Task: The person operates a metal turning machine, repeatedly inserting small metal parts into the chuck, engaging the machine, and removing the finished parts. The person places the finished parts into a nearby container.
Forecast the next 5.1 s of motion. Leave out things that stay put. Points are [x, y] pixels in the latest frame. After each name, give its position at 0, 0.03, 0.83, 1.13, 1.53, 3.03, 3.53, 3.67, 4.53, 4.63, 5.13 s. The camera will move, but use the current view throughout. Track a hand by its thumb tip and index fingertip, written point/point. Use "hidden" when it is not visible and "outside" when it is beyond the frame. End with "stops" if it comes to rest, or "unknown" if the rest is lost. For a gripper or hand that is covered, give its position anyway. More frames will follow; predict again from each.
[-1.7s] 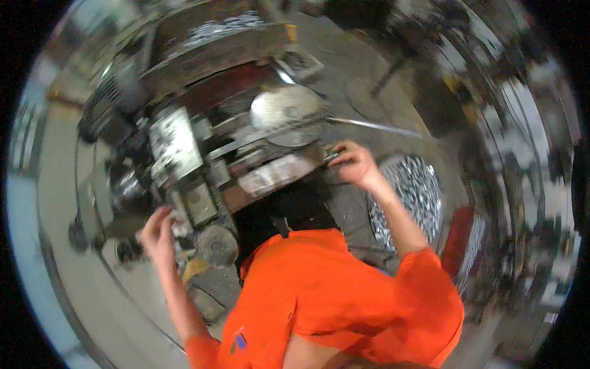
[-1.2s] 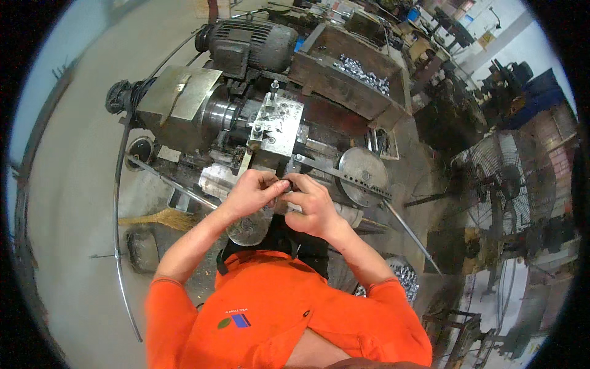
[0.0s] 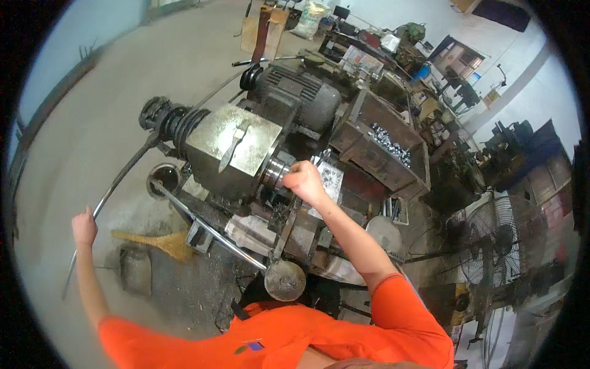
long steel chuck clamping lever: [101, 205] [102, 202] [190, 238] [190, 238] [190, 238] [190, 238] [190, 238] [190, 238] [99, 215] [100, 212] [129, 248]
steel feed lever with large disc: [429, 294] [429, 294] [429, 294] [412, 295] [377, 307] [407, 298] stops
metal tool carriage block: [328, 183] [328, 183] [328, 183] [308, 185] [305, 184] [325, 187] stops
left hand: [89, 218]/[88, 214] [89, 216]/[89, 213] [183, 228]/[179, 222] [175, 218]/[169, 216] [179, 193]/[176, 196] [194, 232]/[184, 232] [193, 241]/[185, 234] [192, 241]/[184, 233] [103, 205]/[95, 212] [103, 207]/[95, 210] [129, 237]/[121, 237]
right hand: [289, 177]/[295, 179] [289, 178]/[295, 180] [384, 269]/[386, 260] [406, 303]/[412, 298] [371, 326]/[372, 328] [391, 303]/[409, 291] [399, 292]/[409, 281] [397, 268]/[402, 256] [287, 190]/[287, 185] [288, 189]/[288, 185] [282, 186]/[286, 182]

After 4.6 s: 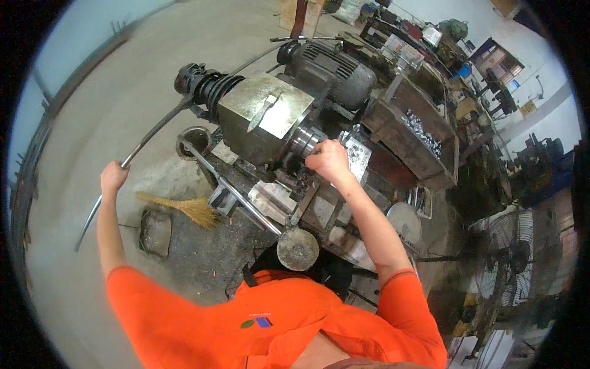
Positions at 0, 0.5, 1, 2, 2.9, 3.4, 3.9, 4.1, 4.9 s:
long steel chuck clamping lever: [124, 164] [148, 198] [153, 219] [186, 179] [169, 180] [169, 180] [169, 180] [169, 180] hidden
left hand: [129, 166]/[121, 170] [152, 195]/[144, 195] [167, 204]/[159, 203] [186, 189]/[179, 177] [255, 187]/[250, 181] [256, 186]/[251, 179] [256, 185]/[250, 179] [256, 185]/[250, 178] [369, 231]/[368, 246]
right hand: [314, 160]/[315, 157] [308, 157]/[313, 153] [323, 152]/[328, 150] [400, 253]/[399, 243] [377, 325]/[378, 325] [383, 322]/[385, 323] [384, 320]/[386, 320] [382, 320]/[384, 320] [371, 265]/[374, 252]

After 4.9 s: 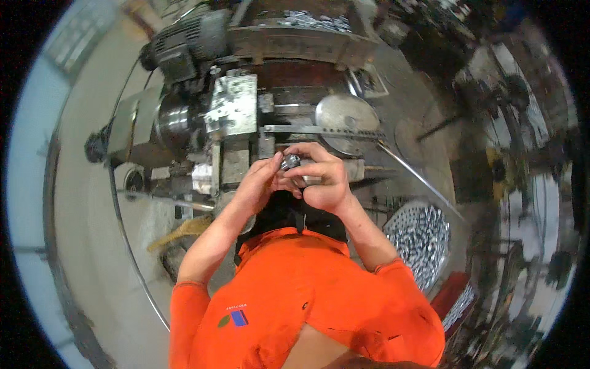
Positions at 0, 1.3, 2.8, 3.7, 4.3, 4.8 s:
long steel chuck clamping lever: hidden [133, 243] [114, 241] stops
steel feed lever with large disc: [421, 179] hidden [423, 177] [378, 204] [416, 175] [426, 170]
small shiny metal part: [290, 163] [201, 114] [204, 119] stops
left hand: [275, 155]/[292, 169] [146, 259]/[141, 264] [172, 214]/[169, 209] [147, 191]/[153, 194] [149, 190]/[154, 194] [177, 210]/[172, 214]
right hand: [304, 188]/[292, 174] [200, 122]/[205, 118] [411, 175]/[415, 159] [376, 234]/[377, 230] [423, 186]/[428, 182] [394, 187]/[405, 167]

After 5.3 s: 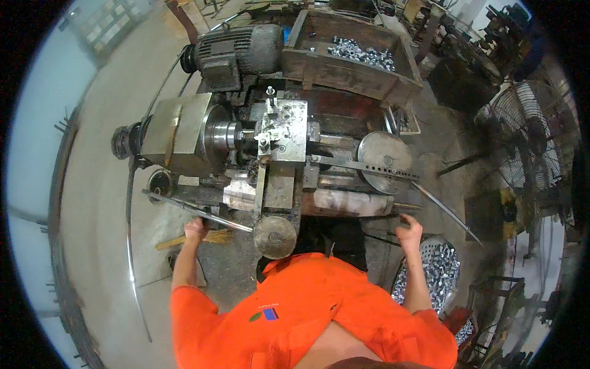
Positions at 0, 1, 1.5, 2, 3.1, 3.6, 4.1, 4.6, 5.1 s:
long steel chuck clamping lever: [129, 235] [143, 232] [142, 229] [144, 225] [147, 260] stops
small shiny metal part: [248, 136] [236, 135] hidden hidden hidden hidden hidden hidden hidden
small shiny metal part: hidden hidden hidden hidden hidden [362, 209] [303, 197] [273, 187] [252, 128]
left hand: [209, 223]/[201, 221] [148, 247]/[150, 257] [156, 235]/[155, 235] [152, 231]/[152, 230] [142, 225]/[144, 223] [226, 191]/[226, 184] [297, 191]/[303, 207] [267, 200]/[267, 199] [146, 259]/[136, 252]
right hand: [400, 227]/[404, 214] [244, 152]/[245, 144] [301, 110]/[306, 106] [372, 134]/[367, 120] [409, 265]/[414, 263] [386, 233]/[369, 218] [319, 228]/[305, 212] [288, 206]/[278, 197] [253, 139]/[251, 135]

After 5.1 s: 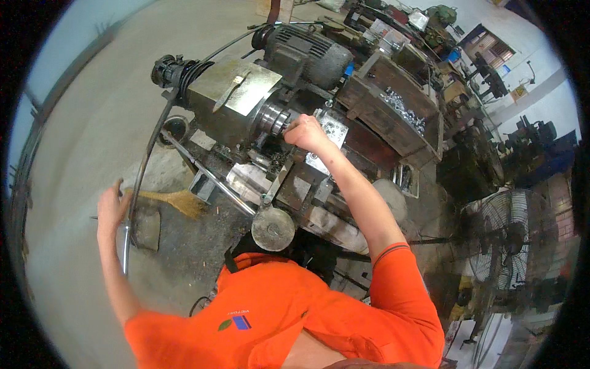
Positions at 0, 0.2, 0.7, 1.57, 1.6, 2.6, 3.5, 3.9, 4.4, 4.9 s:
long steel chuck clamping lever: [137, 184] [136, 185] [104, 164] [122, 165] stops
steel feed lever with large disc: hidden hidden hidden [421, 270] [419, 270] [369, 279] [417, 270] stops
left hand: [128, 193]/[121, 180] [138, 205]/[131, 203] [97, 176]/[95, 171] [187, 181]/[186, 175] [187, 181]/[185, 175] [180, 145]/[182, 148] [178, 149]/[180, 155] [199, 186]/[188, 187] [198, 192]/[190, 185] [124, 162]/[118, 157]
right hand: [290, 134]/[288, 131] [284, 130]/[288, 128] [288, 129]/[294, 128] [400, 247]/[403, 239] [402, 252]/[406, 243] [355, 302]/[356, 302] [399, 266]/[417, 259] [372, 274]/[380, 265] [380, 244]/[382, 234] [299, 144]/[298, 134]

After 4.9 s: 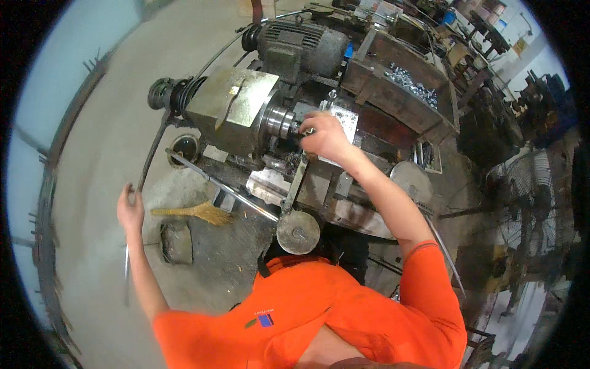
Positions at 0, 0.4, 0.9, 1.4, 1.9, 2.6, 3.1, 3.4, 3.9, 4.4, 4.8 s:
long steel chuck clamping lever: [138, 192] [125, 186] [151, 203] [155, 203] [160, 196] [159, 202] [159, 202] [159, 202] [159, 202] [159, 211] [126, 195]
small shiny metal part: [299, 127] [286, 127] [287, 126] [353, 99] hidden hidden hidden hidden hidden hidden hidden
small shiny metal part: hidden hidden hidden hidden hidden hidden hidden [447, 266] [312, 129] [288, 121] [298, 121]
left hand: [141, 192]/[134, 188] [127, 194]/[121, 203] [157, 212]/[149, 216] [161, 213]/[151, 213] [170, 203]/[159, 196] [247, 175]/[242, 172] [254, 180]/[250, 179] [259, 183]/[255, 181] [161, 190]/[157, 188] [166, 225]/[156, 227] [121, 208]/[119, 206]
right hand: [309, 142]/[306, 132] [289, 143]/[292, 135] [289, 145]/[292, 136] [351, 109]/[353, 103] [405, 181]/[402, 166] [412, 293]/[414, 293] [407, 292]/[408, 294] [444, 268]/[441, 263] [319, 144]/[312, 137] [290, 128]/[291, 126] [297, 126]/[302, 126]

